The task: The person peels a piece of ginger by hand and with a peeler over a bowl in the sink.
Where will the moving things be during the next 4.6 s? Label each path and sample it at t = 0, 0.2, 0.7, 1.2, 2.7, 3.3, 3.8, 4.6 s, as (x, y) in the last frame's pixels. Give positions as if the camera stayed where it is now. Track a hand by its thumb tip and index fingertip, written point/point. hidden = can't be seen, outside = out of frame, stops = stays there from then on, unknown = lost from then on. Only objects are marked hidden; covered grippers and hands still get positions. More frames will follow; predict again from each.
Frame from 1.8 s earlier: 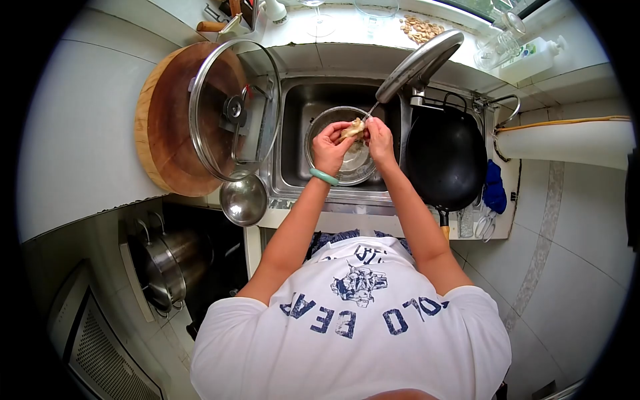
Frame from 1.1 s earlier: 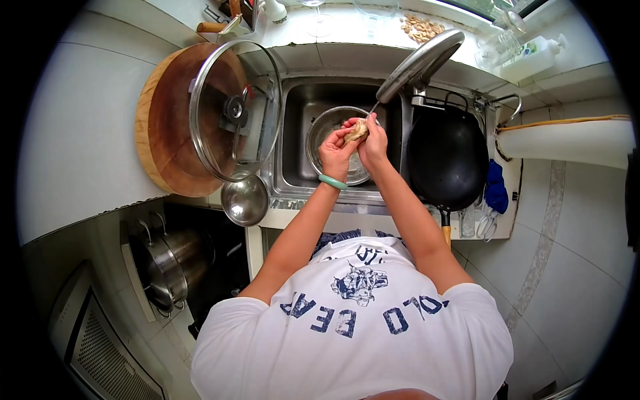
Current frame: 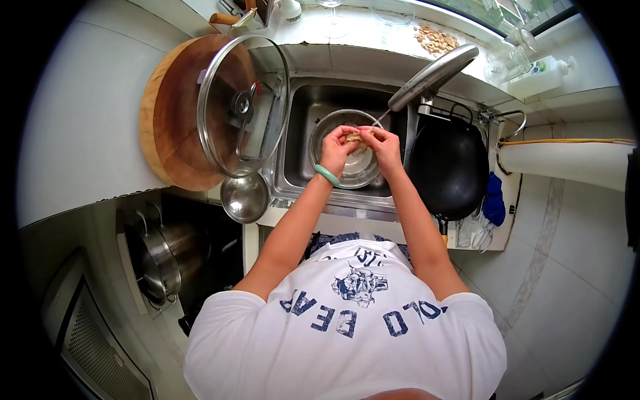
left hand: (358, 141)/(358, 131) (359, 142)/(358, 131) (349, 145)/(349, 134) (347, 144)/(347, 135) (347, 127)/(352, 127) (354, 131)/(357, 129) (349, 131)/(353, 128) (358, 132)/(356, 127)

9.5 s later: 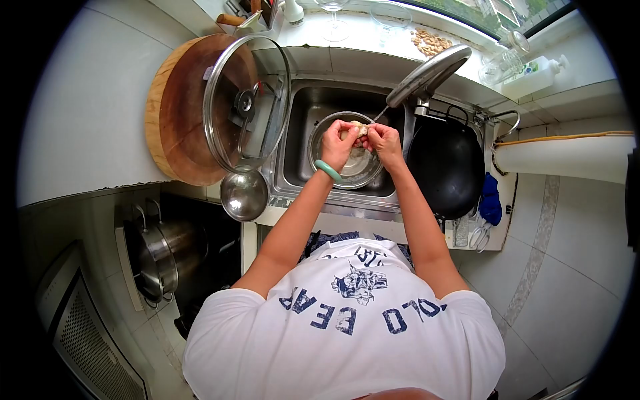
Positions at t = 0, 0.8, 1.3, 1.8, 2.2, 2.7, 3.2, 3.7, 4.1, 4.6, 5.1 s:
left hand: (357, 128)/(355, 127) (357, 129)/(354, 129) (357, 127)/(355, 127) (357, 127)/(355, 127) (352, 127)/(354, 131) (358, 133)/(360, 139) (357, 136)/(361, 136) (352, 129)/(359, 133) stops

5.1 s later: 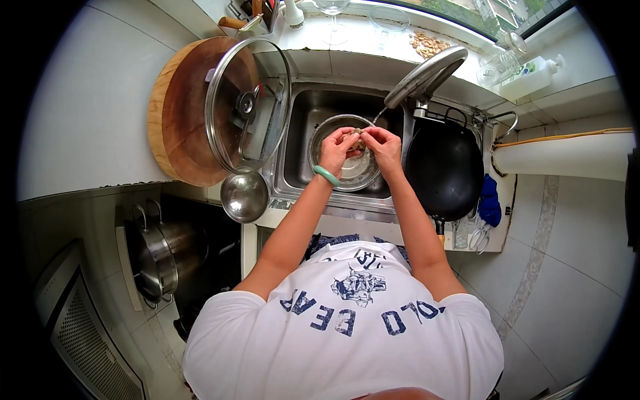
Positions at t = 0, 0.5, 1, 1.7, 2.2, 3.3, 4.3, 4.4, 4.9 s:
left hand: (356, 136)/(357, 132) (356, 136)/(356, 135) (357, 134)/(357, 134) (357, 136)/(357, 137) (359, 136)/(358, 136) (354, 134)/(357, 137) (368, 124)/(371, 125) (370, 123)/(373, 124) (363, 127)/(365, 128)

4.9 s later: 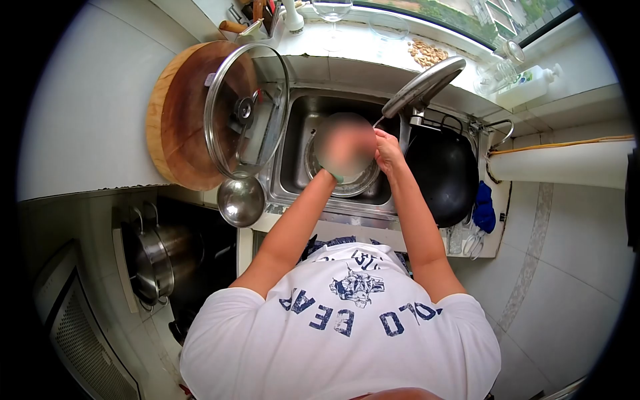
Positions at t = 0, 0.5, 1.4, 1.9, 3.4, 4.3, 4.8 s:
right hand: (364, 134)/(362, 132) (362, 136)/(359, 131) (356, 146)/(350, 142) (362, 140)/(358, 140) (371, 133)/(363, 132) (366, 131)/(365, 136) (366, 136)/(366, 134)

